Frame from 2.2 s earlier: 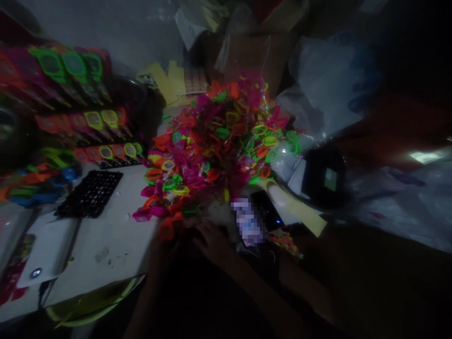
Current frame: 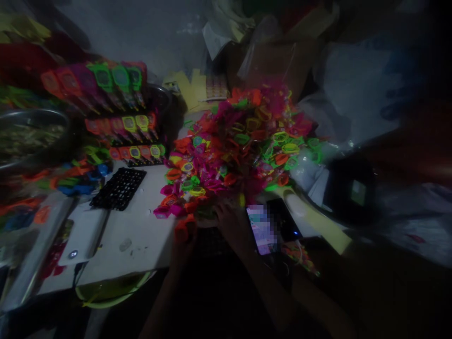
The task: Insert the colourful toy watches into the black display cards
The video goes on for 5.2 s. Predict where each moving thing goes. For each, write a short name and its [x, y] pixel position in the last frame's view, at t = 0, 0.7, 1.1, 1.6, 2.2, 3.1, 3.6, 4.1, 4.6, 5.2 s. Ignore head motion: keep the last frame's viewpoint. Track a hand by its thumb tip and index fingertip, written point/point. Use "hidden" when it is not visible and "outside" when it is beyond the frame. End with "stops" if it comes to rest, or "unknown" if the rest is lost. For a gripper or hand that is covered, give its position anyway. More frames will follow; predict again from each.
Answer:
black display card: [208, 242] [207, 243] [207, 244] [204, 245] [203, 247] [201, 249] [201, 246] stops
green toy watch: hidden [211, 228] [201, 230] [196, 226] [195, 228] [194, 232] [193, 231] stops
pink toy watch: hidden hidden hidden hidden hidden [208, 235] [203, 227] [202, 226] [201, 224] [199, 224]
left hand: [195, 232]/[189, 224] [192, 236]/[190, 231] [192, 239]/[191, 235] [192, 240]/[192, 231] unknown
right hand: [217, 216]/[211, 208] [201, 238]/[199, 237] [202, 241]/[194, 234] [203, 241]/[192, 232] [199, 221]/[196, 216] [203, 238]/[197, 240] [204, 236]/[194, 236] [201, 235]/[191, 234] [200, 237]/[193, 230] [204, 238]/[196, 231]

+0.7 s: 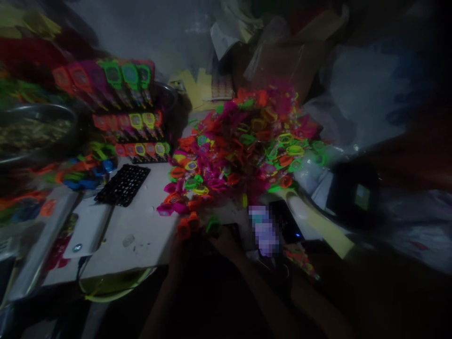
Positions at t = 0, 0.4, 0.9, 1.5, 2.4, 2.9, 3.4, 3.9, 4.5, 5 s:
green toy watch: [213, 226] [204, 228] [199, 224] [198, 226] [197, 229] [196, 228] stops
pink toy watch: hidden hidden hidden hidden [211, 233] [205, 225] [205, 224] [204, 222] stops
right hand: [204, 236]/[202, 234] [205, 239]/[196, 231] [205, 239]/[195, 230] [202, 219]/[199, 214] [205, 236]/[199, 238] [206, 234]/[197, 233] [203, 233]/[194, 232] [202, 235]/[195, 228] [207, 236]/[199, 229] [242, 246]/[242, 229]

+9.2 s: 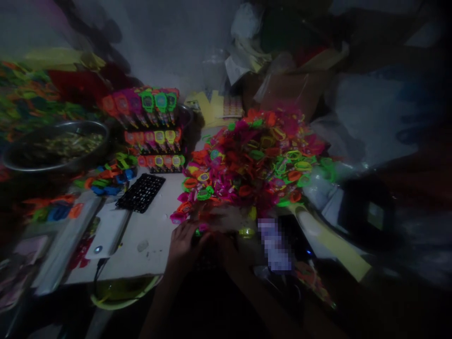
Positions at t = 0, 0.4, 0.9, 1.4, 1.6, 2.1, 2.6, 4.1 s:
black display card: [208, 252] [216, 250] [216, 249] [214, 243] [211, 242] [211, 243] [211, 246] [216, 247]
orange toy watch: [210, 237] [209, 231] stops
yellow toy watch: [246, 232] [246, 232] [246, 232] [246, 232] [246, 232] [246, 232] [246, 232] [246, 220]
left hand: [205, 234]/[202, 224] [207, 234]/[202, 222] [204, 241]/[199, 226] [204, 242]/[204, 225] [201, 242]/[203, 226] [201, 242]/[202, 226] [201, 242]/[202, 226] [213, 234]/[205, 224]
right hand: [210, 242]/[205, 242] [252, 256]/[249, 239] [273, 263]/[274, 246] [209, 244]/[205, 237] [206, 239]/[204, 239] [202, 237]/[200, 238] [207, 242]/[205, 241] [244, 236]/[241, 226]

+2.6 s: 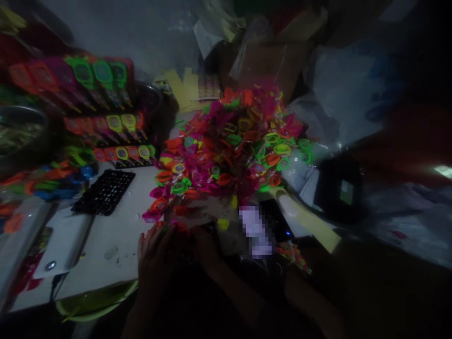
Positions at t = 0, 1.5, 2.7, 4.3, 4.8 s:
black display card: [186, 245] [192, 245] [190, 250] [189, 249] [190, 255]
yellow toy watch: [223, 224] [225, 212] [213, 204] hidden [188, 228]
left hand: [176, 242]/[174, 225] [189, 232]/[179, 222] [183, 237]/[180, 224] [181, 237]/[178, 224] [189, 238]/[186, 220]
right hand: [185, 240]/[183, 238] [223, 229]/[221, 218] [206, 223]/[205, 221] unknown

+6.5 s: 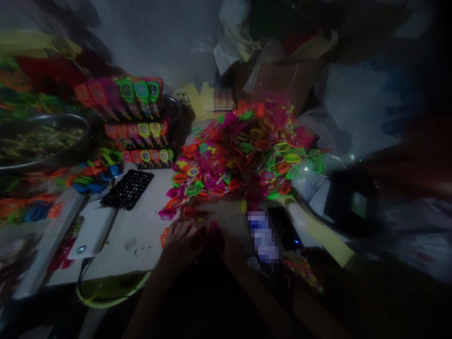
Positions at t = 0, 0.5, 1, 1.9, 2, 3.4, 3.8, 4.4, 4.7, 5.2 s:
yellow toy watch: hidden hidden hidden hidden hidden hidden [223, 223] [222, 270] [218, 261] [224, 232]
right hand: [214, 243]/[213, 234] [222, 248]/[216, 237] [244, 255]/[243, 239] [224, 214]/[229, 204] [225, 214]/[229, 204] unknown

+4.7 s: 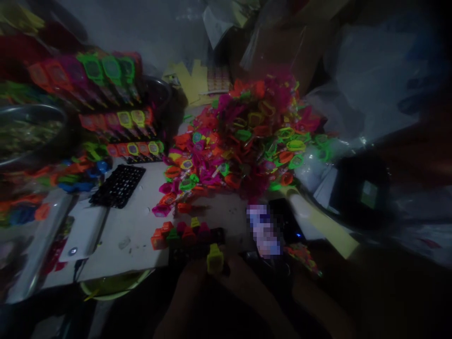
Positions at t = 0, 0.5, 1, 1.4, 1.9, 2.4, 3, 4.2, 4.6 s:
yellow toy watch: [215, 260] [222, 228] [209, 219] stops
pink toy watch: hidden hidden hidden [254, 197] [254, 199] [237, 231] [229, 235] [217, 229] [217, 230]
left hand: [211, 268]/[216, 254] [210, 272]/[216, 257] [218, 275]/[216, 258] [217, 270]/[217, 255] [206, 270]/[216, 253] [213, 267]/[213, 246] [215, 271]/[218, 254] [220, 273]/[219, 255] [224, 271]/[227, 252]
right hand: [213, 269]/[210, 256] [218, 236]/[216, 231] [213, 235]/[207, 227] [252, 240]/[257, 224] [247, 216]/[252, 202] [231, 237]/[232, 220] [222, 248]/[222, 245] [219, 240]/[215, 232] [221, 243]/[218, 231]

